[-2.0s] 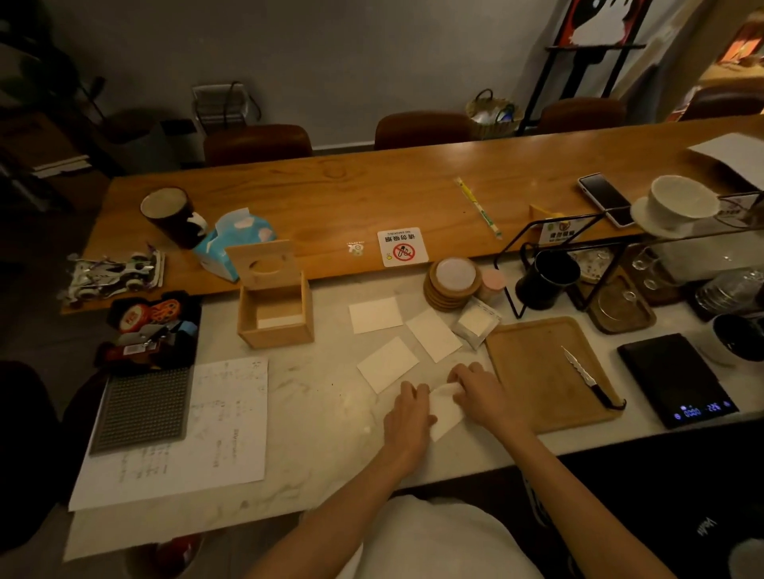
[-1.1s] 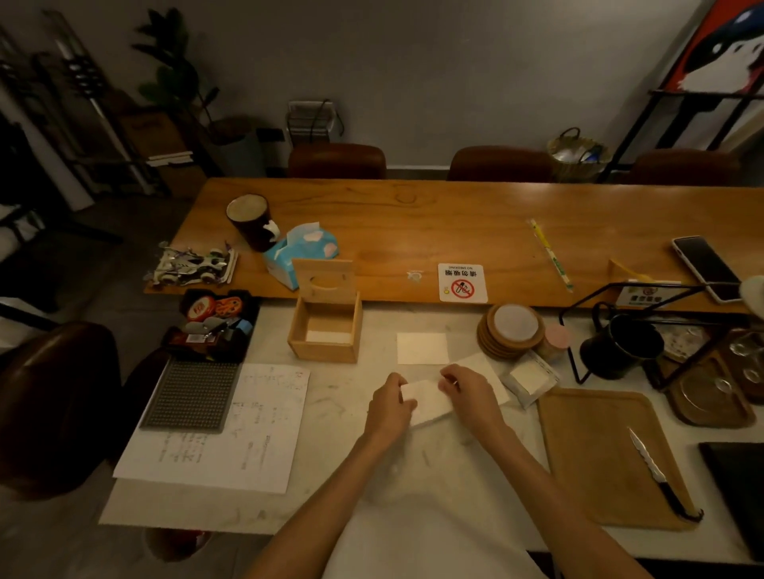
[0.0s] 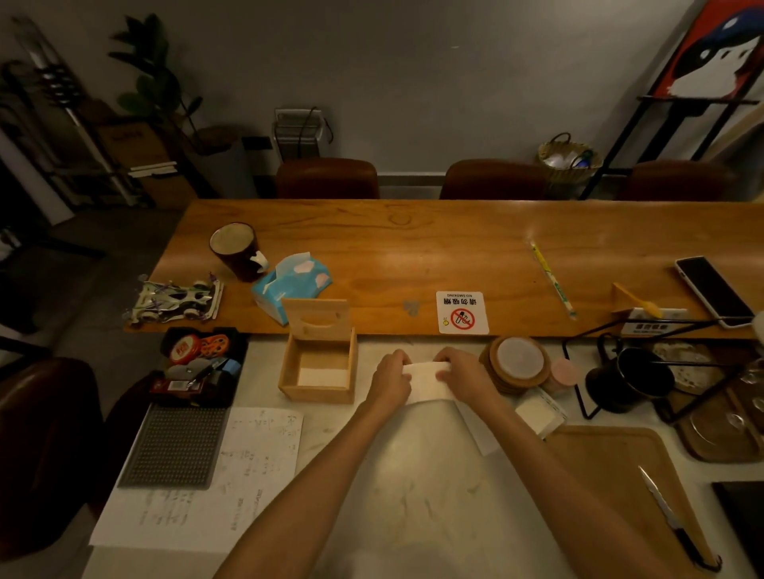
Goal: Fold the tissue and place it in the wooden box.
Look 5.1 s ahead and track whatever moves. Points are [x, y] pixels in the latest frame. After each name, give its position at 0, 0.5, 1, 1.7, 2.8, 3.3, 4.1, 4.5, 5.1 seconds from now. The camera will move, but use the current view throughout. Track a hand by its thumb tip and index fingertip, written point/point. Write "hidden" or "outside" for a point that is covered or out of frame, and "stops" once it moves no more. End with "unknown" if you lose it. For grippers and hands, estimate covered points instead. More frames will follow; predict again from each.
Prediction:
folded white tissues: [426, 381] [425, 388] [478, 414] [456, 422] [430, 469] [420, 472] [352, 375] [315, 363] [307, 372]
left hand: [405, 374]/[408, 366] [406, 386]/[408, 366] [471, 393]/[472, 379] [451, 423]/[445, 414] [406, 470]/[423, 459] [399, 455]/[400, 446] [273, 371]/[274, 349] [287, 373]/[296, 354] [284, 379]/[294, 360]
right hand: [439, 376]/[436, 365] [442, 381]/[440, 369] [486, 423]/[494, 415] [467, 426]/[461, 420] [451, 474]/[442, 455] [438, 481]/[437, 451] [354, 381]/[358, 362] [323, 344]/[315, 339] [317, 377]/[318, 355]

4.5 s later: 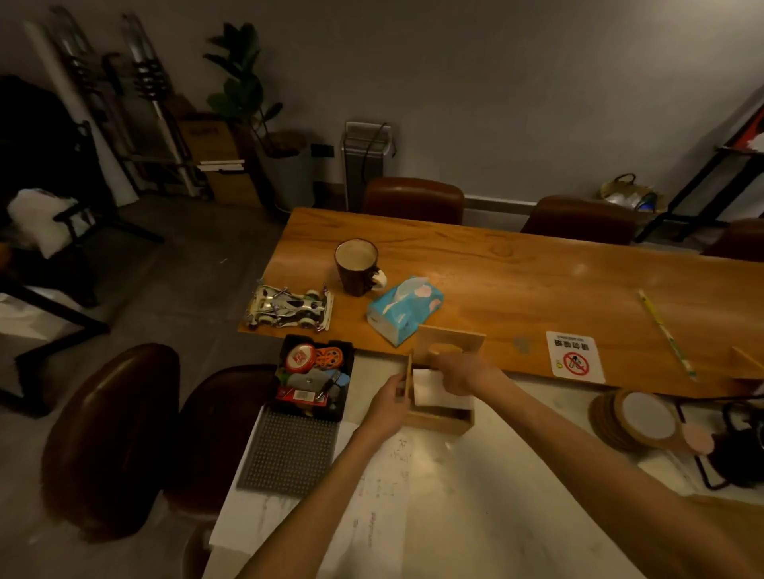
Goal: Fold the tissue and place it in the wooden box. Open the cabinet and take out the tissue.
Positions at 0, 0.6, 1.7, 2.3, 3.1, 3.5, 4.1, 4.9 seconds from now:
folded white tissues: [437, 390] [416, 396] hidden [463, 545] stops
wooden tissue box with hinged lid: [441, 398] [439, 395] [440, 398] [438, 394] [453, 411] [474, 535] [467, 571] [467, 571]
left hand: [409, 397]/[415, 378] [404, 403]/[409, 383] [404, 404]/[406, 386] [399, 381]/[396, 363] [422, 379]/[436, 379] [437, 508]/[447, 486] outside/[419, 560] outside
right hand: [445, 373]/[430, 364] [425, 402]/[421, 379] [415, 398]/[411, 381] [479, 380]/[469, 369] [516, 405]/[486, 392] [555, 555]/[519, 522] outside/[547, 578] outside

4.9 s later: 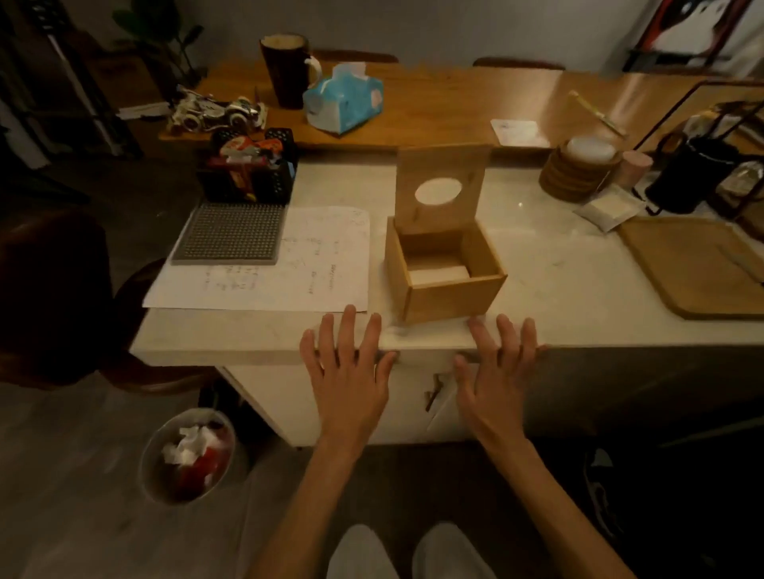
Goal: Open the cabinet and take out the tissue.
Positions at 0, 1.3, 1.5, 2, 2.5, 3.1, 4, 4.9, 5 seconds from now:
white cabinet door with metal handle: [301, 400] [377, 482] [376, 494] [274, 516] [255, 527] [262, 517] [355, 430] [343, 387] [343, 387]
thick stack of white tissues: hidden hidden hidden [325, 419] [296, 357] [306, 361] [545, 501] [481, 502] [456, 499]
left hand: [392, 348]/[371, 315] [393, 460]/[393, 435] [394, 477]/[394, 456] [289, 469]/[238, 432] [267, 474]/[224, 431] [265, 473]/[225, 429] [446, 461]/[382, 436] [426, 428]/[409, 399] [408, 471]/[420, 440]
right hand: [455, 354]/[474, 320] [525, 483]/[466, 455] [489, 498]/[426, 475] [361, 407]/[355, 419] [301, 355]/[305, 351] [314, 356]/[307, 359] [536, 487]/[551, 447] [480, 493]/[488, 462] [454, 493]/[460, 462]

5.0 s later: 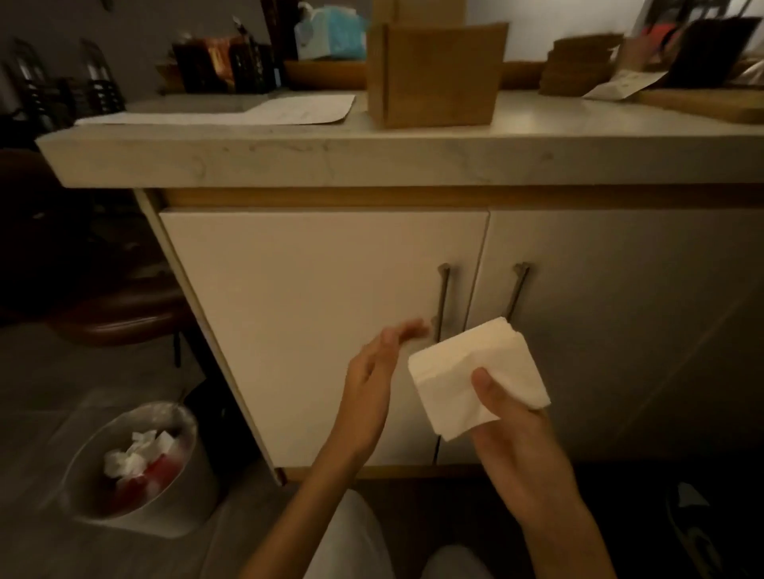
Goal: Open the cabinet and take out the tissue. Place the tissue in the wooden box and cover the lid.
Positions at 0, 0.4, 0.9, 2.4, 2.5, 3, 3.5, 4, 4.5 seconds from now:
thick stack of white tissues: [477, 377] [344, 247] outside [607, 67] [610, 65] [619, 59] [622, 7] [595, 33] outside
left hand: [400, 331]/[419, 314] [339, 257]/[315, 237] outside [577, 102]/[552, 86] [571, 105]/[562, 85] [578, 81]/[563, 89] [607, 25]/[601, 27] [563, 2]/outside [379, 27]/[366, 45]
right hand: [475, 382]/[481, 350] [352, 269]/[365, 278] outside [623, 89]/[623, 86] [630, 86]/[622, 81] [651, 64]/[634, 98] [634, 53]/[600, 46] [612, 54]/[593, 63] outside/[521, 25]

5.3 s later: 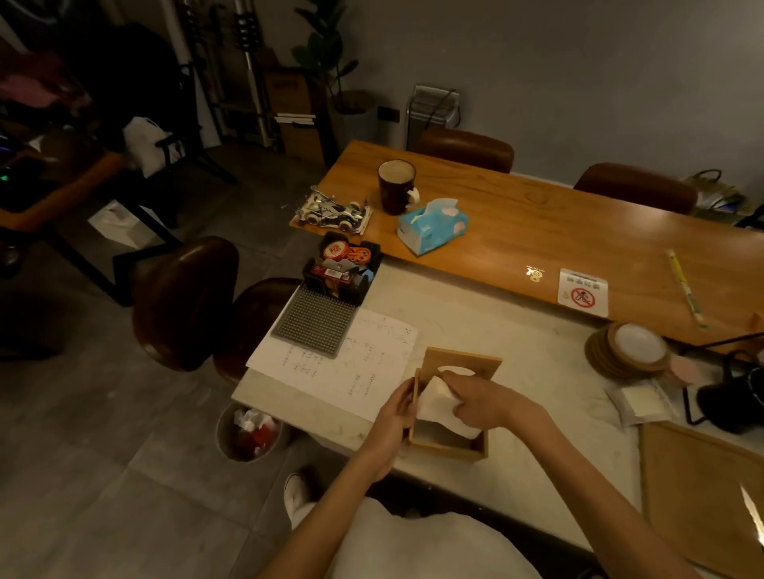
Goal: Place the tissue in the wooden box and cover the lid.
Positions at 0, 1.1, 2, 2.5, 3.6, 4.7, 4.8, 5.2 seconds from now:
thick stack of white tissues: [446, 406] [442, 422] [431, 420] hidden [445, 426] [444, 427] [441, 424] [449, 429]
left hand: [416, 406]/[419, 380] [414, 405]/[416, 377] [414, 405]/[414, 382] [415, 403]/[401, 376] [413, 426]/[421, 411] [428, 438]/[430, 406] [435, 434]/[438, 395] [405, 338]/[415, 342]
right hand: [459, 408]/[438, 374] [451, 406]/[422, 394] [441, 412]/[425, 400] unknown

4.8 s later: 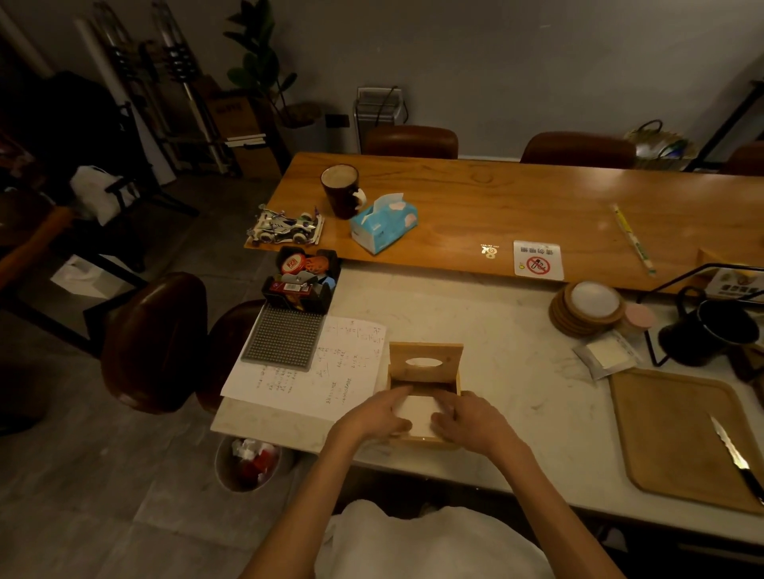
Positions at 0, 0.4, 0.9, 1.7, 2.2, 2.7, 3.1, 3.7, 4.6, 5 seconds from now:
thick stack of white tissues: [418, 414] [422, 417] [422, 417] hidden hidden [421, 403] [423, 399] [421, 395] stops
left hand: [414, 425]/[413, 386] [363, 337]/[378, 340] [400, 371]/[399, 360] [397, 425]/[389, 378] [397, 425]/[388, 383] [421, 401]/[422, 393] [417, 385]/[424, 388] [406, 393]/[404, 397] stops
right hand: [434, 413]/[434, 402] [493, 353]/[472, 350] [468, 356]/[445, 358] [420, 399]/[426, 407] [419, 391]/[423, 398] [436, 425]/[437, 421] [428, 402]/[429, 393] [432, 397]/[434, 390] [433, 399]/[436, 396] [436, 398]/[439, 394]

